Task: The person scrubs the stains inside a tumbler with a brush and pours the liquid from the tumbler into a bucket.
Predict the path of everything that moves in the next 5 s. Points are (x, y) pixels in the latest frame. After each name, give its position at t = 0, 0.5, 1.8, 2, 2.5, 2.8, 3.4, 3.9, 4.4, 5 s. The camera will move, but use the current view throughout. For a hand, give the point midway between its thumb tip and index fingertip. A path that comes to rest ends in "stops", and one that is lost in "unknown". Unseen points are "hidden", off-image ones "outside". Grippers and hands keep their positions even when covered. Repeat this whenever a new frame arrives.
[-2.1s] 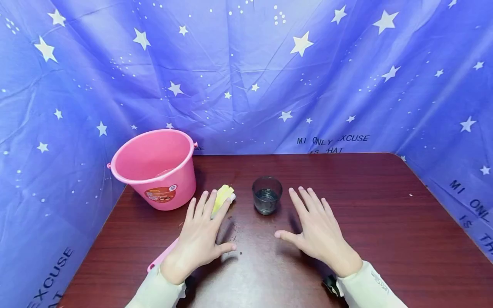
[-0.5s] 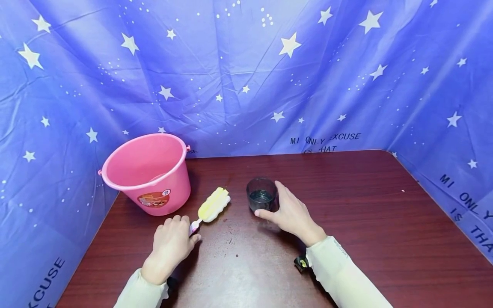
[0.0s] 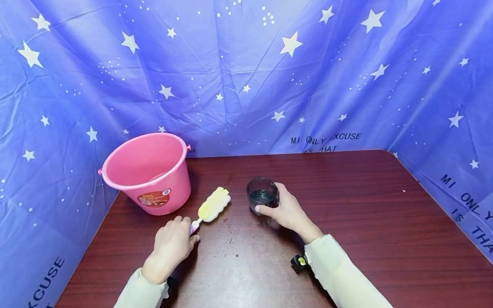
yellow sponge brush with pink handle: (197, 222) (198, 222) (198, 220) (198, 220) (197, 217) (196, 217) (196, 216) (197, 213) stops
left hand: (198, 236) (198, 238) (193, 234) (192, 233) (191, 229) (192, 227) (191, 226) (193, 224) (194, 220) (196, 218)

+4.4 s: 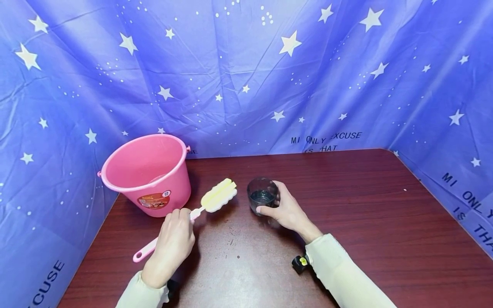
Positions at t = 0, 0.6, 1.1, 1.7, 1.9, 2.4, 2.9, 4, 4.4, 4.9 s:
yellow sponge brush with pink handle: (196, 212) (197, 210) (198, 210) (199, 209) (199, 209) (204, 205) (209, 200) (215, 191) (222, 188) (228, 183)
left hand: (195, 221) (196, 219) (197, 218) (198, 214) (198, 214) (203, 210) (210, 203) (209, 197) (215, 194) (225, 183)

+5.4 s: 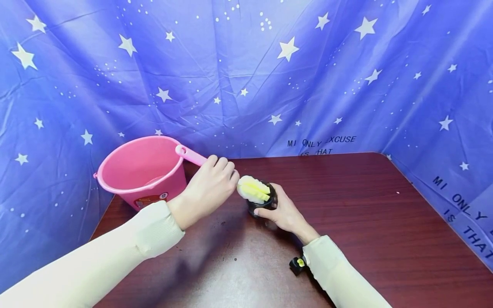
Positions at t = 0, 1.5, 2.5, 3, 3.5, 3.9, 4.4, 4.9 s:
yellow sponge brush with pink handle: (232, 179) (243, 173) (248, 174) (250, 178) (250, 180) (250, 180) (254, 179) (256, 178)
left hand: (235, 177) (246, 166) (251, 165) (253, 170) (253, 173) (254, 176) (259, 167) (261, 165)

